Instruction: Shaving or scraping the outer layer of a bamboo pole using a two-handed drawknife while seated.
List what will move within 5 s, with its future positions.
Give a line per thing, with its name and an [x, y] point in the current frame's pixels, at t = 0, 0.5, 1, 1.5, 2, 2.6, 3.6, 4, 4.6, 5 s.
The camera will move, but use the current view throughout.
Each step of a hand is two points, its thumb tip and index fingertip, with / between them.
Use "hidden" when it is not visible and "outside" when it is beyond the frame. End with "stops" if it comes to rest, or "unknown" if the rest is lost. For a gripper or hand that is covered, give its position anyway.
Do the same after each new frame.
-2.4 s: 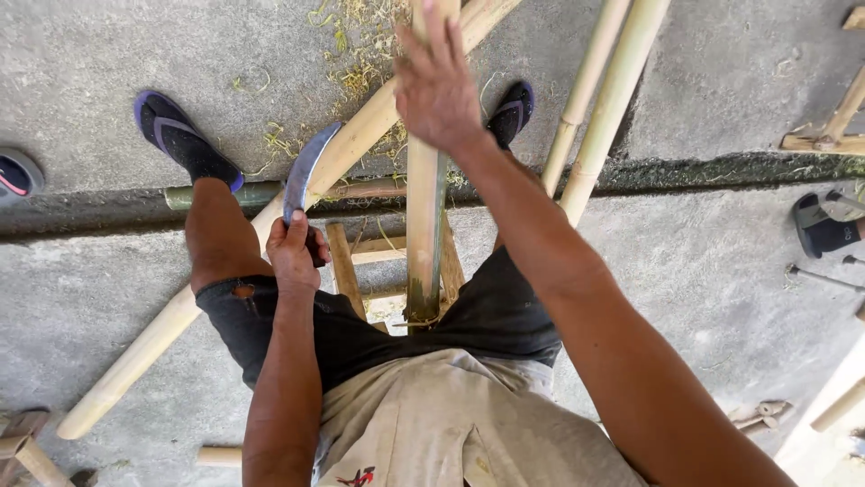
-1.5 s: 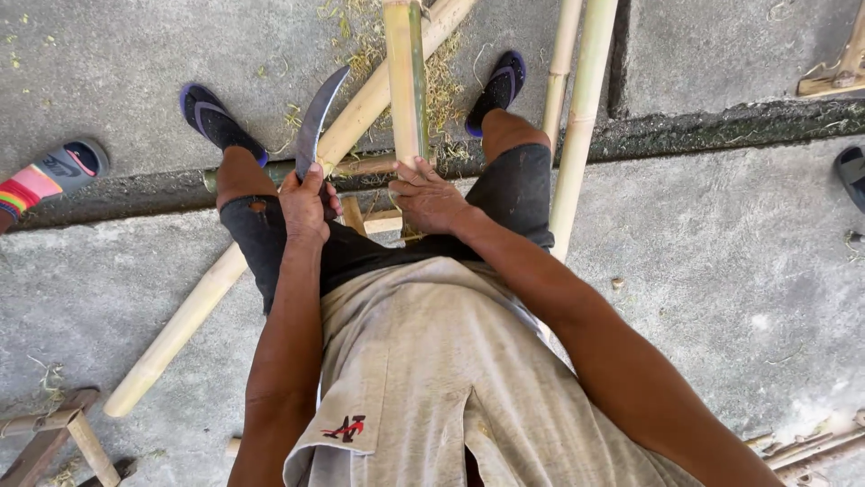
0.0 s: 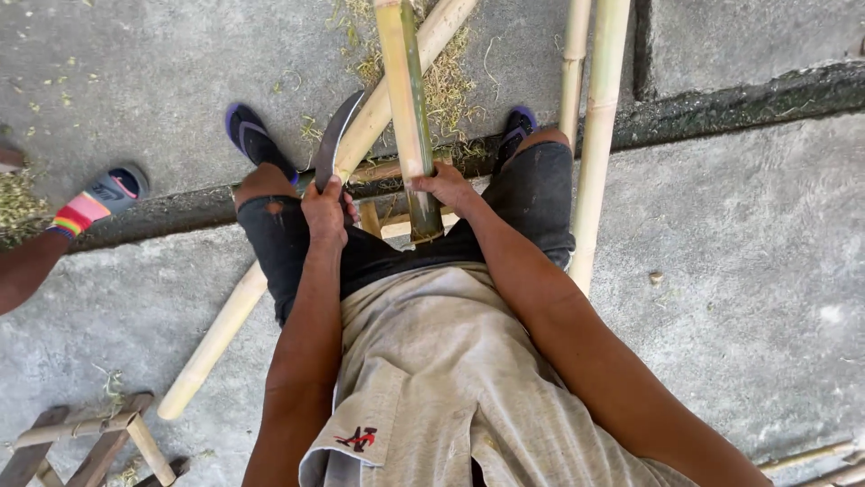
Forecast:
curved drawknife: [327, 153] [340, 135] [340, 131] [341, 133] [341, 139] [352, 107] [395, 18] [398, 37] [408, 123] [411, 168]
partly shaved green bamboo pole: [407, 101] [420, 66] [416, 73] [421, 84] [429, 86] [420, 114] stops
left hand: [336, 176]/[336, 182] [348, 157]/[347, 166] [350, 151]/[350, 160] [348, 158]/[347, 167] [343, 166]/[345, 176] [343, 124]/[343, 143] [383, 28]/[366, 32] [384, 48]/[373, 54] [398, 134]/[382, 139] [398, 182]/[389, 185]
right hand: [406, 188]/[419, 171] [418, 142]/[410, 137] [403, 135]/[419, 122] [410, 144]/[429, 139] [407, 154]/[428, 142] [432, 73]/[454, 52] [430, 15]/[441, 7] [431, 32]/[441, 26] [442, 120]/[453, 113] [444, 167]/[455, 160]

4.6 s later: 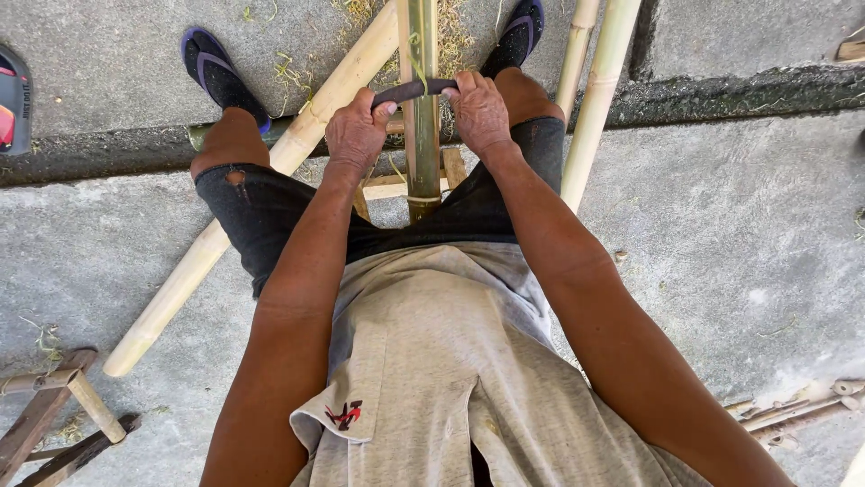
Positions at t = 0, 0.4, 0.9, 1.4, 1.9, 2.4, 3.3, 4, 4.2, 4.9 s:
curved drawknife: [406, 91] [406, 145] [408, 113] outside [399, 31] [404, 132] outside [412, 70] [411, 98] [405, 17]
left hand: [394, 103]/[375, 107] [392, 160]/[381, 161] [390, 124]/[377, 133] outside [381, 38]/[366, 51] [391, 134]/[376, 147] outside [399, 78]/[380, 88] [397, 107]/[382, 121] [386, 23]/[369, 42]
right hand: [445, 90]/[458, 82] [444, 146]/[456, 138] [443, 114]/[457, 116] outside [439, 28]/[453, 26] [442, 131]/[456, 131] outside [446, 70]/[459, 70] [446, 98]/[459, 101] [442, 26]/[455, 35]

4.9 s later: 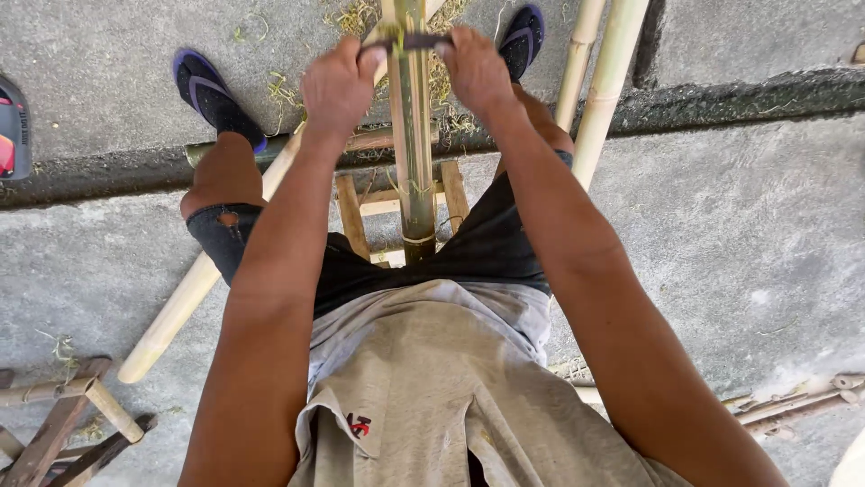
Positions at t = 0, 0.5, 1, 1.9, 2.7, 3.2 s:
curved drawknife: [400, 42] [397, 53] [407, 165] hidden [402, 91] [409, 166]
left hand: [379, 52]/[362, 70] [379, 59]/[362, 73] [389, 175]/[374, 184] outside/[358, 15] [388, 100]/[368, 111] [393, 178]/[377, 185]
right hand: [441, 49]/[455, 56] [437, 52]/[450, 45] [445, 163]/[455, 159] outside/[450, 0] [445, 91]/[458, 91] [445, 167]/[458, 168]

